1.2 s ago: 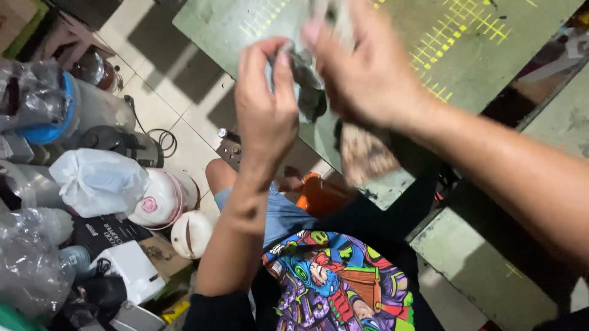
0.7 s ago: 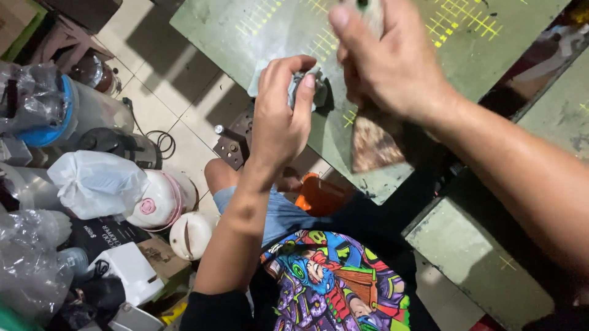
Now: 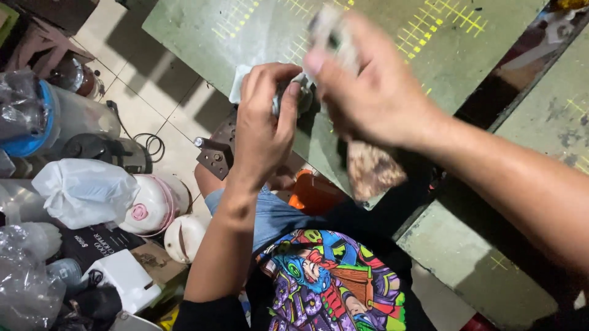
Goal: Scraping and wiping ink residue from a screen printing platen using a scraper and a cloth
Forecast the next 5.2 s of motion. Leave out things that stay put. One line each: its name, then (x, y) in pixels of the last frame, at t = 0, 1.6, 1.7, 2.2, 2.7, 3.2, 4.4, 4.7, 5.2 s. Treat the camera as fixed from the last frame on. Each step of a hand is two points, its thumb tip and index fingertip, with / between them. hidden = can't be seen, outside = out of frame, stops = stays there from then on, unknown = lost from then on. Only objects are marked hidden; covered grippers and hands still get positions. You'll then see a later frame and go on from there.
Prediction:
rusty metal scraper: (359, 124) outside outside outside outside outside outside outside outside
pale grey cloth: (281, 90) (145, 121) (158, 118) (199, 124) (211, 109) (280, 73) stops
left hand: (295, 86)/(298, 76) (75, 113)/(82, 96) (102, 109)/(111, 96) (160, 113)/(169, 99) (184, 96)/(192, 77) outside outside/(179, 0) outside outside
right hand: (309, 54)/(322, 58) outside outside outside outside outside outside outside outside

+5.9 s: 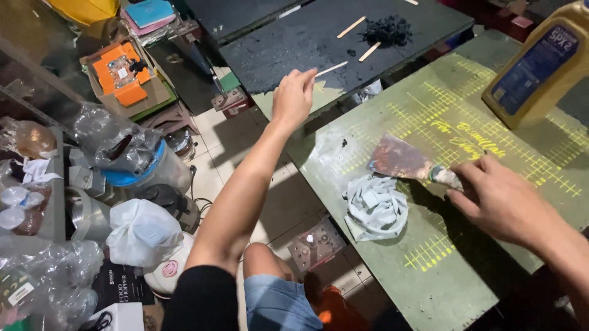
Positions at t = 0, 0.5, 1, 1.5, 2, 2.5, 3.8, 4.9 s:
rusty metal scraper: (425, 170) (442, 163) (444, 162) (443, 158) (444, 157) (445, 159) (439, 159) (397, 93)
pale grey cloth: (375, 208) (375, 208) (375, 208) (375, 208) (375, 208) (372, 202) (306, 144) (323, 132)
left hand: (312, 82)/(316, 72) (344, 146)/(347, 133) (297, 130)/(291, 136) (266, 162)/(266, 160) (267, 183)/(260, 148) (365, 200)/(375, 195) (307, 134)/(296, 148) (320, 122)/(311, 139)
right hand: (450, 192)/(454, 171) (461, 181)/(468, 164) (460, 181)/(470, 166) (460, 179)/(468, 164) (462, 180)/(470, 159) (463, 181)/(473, 164) (455, 184)/(464, 164) (406, 105)/(414, 107)

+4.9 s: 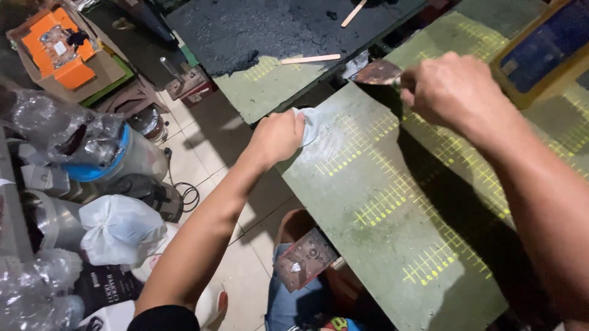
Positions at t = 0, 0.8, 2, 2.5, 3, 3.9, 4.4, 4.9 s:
rusty metal scraper: (394, 79) (387, 85) (372, 95) (410, 102) (449, 83) (432, 50) (450, 33) (452, 21)
pale grey cloth: (306, 126) (306, 127) (305, 125) (331, 116) (388, 62) (322, 116) (323, 113) (325, 111)
left hand: (302, 116)/(293, 135) (301, 117)/(292, 136) (302, 116)/(295, 129) (330, 103)/(322, 112) (373, 68)/(375, 70) (316, 104)/(312, 125) stops
right hand: (406, 95)/(414, 94) (397, 96)/(396, 90) (389, 115)/(385, 113) (428, 114)/(423, 111) (462, 105)/(462, 111) (439, 56)/(457, 45) (463, 49)/(466, 50) (458, 35)/(465, 42)

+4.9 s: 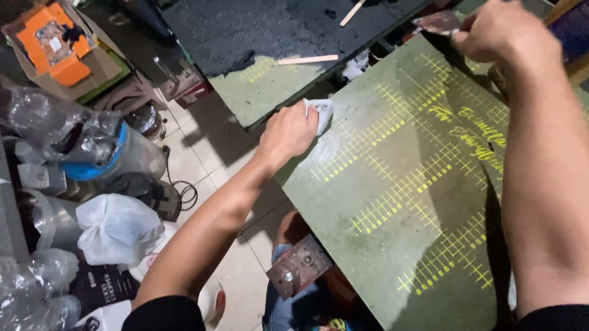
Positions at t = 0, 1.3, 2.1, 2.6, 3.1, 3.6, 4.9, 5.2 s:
rusty metal scraper: (451, 28) (454, 167) (457, 161) (461, 156) (457, 160) (446, 156) (447, 155) (441, 155)
pale grey cloth: (319, 116) (400, 71) (249, 199) (292, 121) (326, 154) (360, 163) (296, 137) (358, 211)
left hand: (313, 110)/(306, 129) (389, 68)/(391, 64) (237, 181)/(241, 187) (306, 135)/(310, 111) (341, 168)/(351, 148) (346, 189)/(353, 189) (298, 169)/(301, 141) (350, 264)/(367, 243)
right hand: (457, 42)/(463, 49) (463, 203)/(467, 176) (468, 196)/(470, 166) (474, 190)/(475, 164) (466, 193)/(467, 165) (459, 192)/(458, 163) (461, 187)/(467, 157) (457, 185)/(460, 158)

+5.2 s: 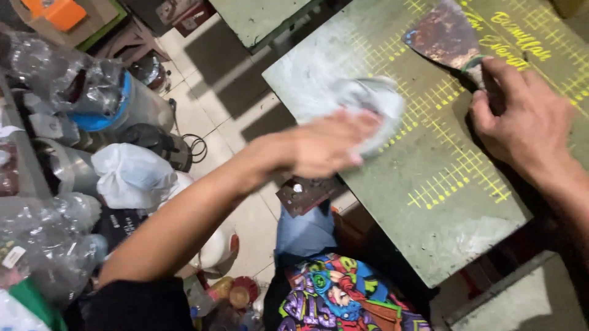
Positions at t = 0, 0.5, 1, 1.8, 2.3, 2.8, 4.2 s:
rusty metal scraper: (466, 59) (462, 63) (455, 94) (430, 181) (509, 35) (550, 227) outside
pale grey cloth: (370, 110) (330, 53) (440, 216) (449, 237) (400, 174) (375, 149) (343, 94)
left hand: (360, 160)/(379, 149) (315, 96)/(329, 57) (424, 240)/(425, 215) (442, 275)/(438, 242) (396, 187)/(396, 162) (365, 163)/(370, 150) (328, 84)/(338, 72)
right hand: (481, 92)/(488, 60) (480, 95)/(490, 63) (496, 125)/(487, 85) (464, 218)/(440, 175) (552, 77)/(566, 38) outside/(581, 237) outside

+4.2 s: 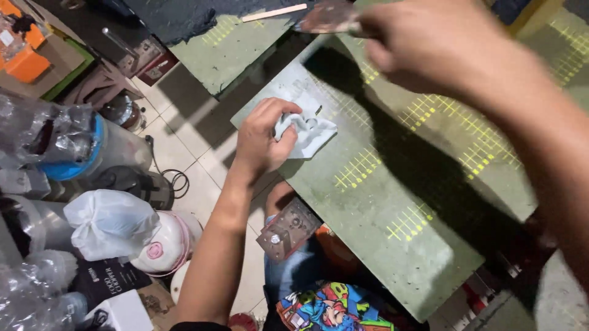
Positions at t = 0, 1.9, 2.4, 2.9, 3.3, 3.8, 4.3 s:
rusty metal scraper: (344, 22) (523, 95) outside (588, 110) (463, 101) (339, 13) (387, 101)
pale grey cloth: (306, 134) (302, 124) (311, 122) (288, 123) (304, 154) (299, 161) (290, 142)
left hand: (290, 127)/(298, 114) (301, 124)/(304, 116) (300, 116)/(306, 107) (271, 103)/(284, 98) (291, 106)/(294, 110) (305, 102)/(312, 89) (263, 23)/(266, 22)
right hand: (379, 46)/(375, 40) (563, 115)/(556, 93) outside outside (515, 134)/(521, 97) (365, 32)/(367, 21) (413, 128)/(416, 102)

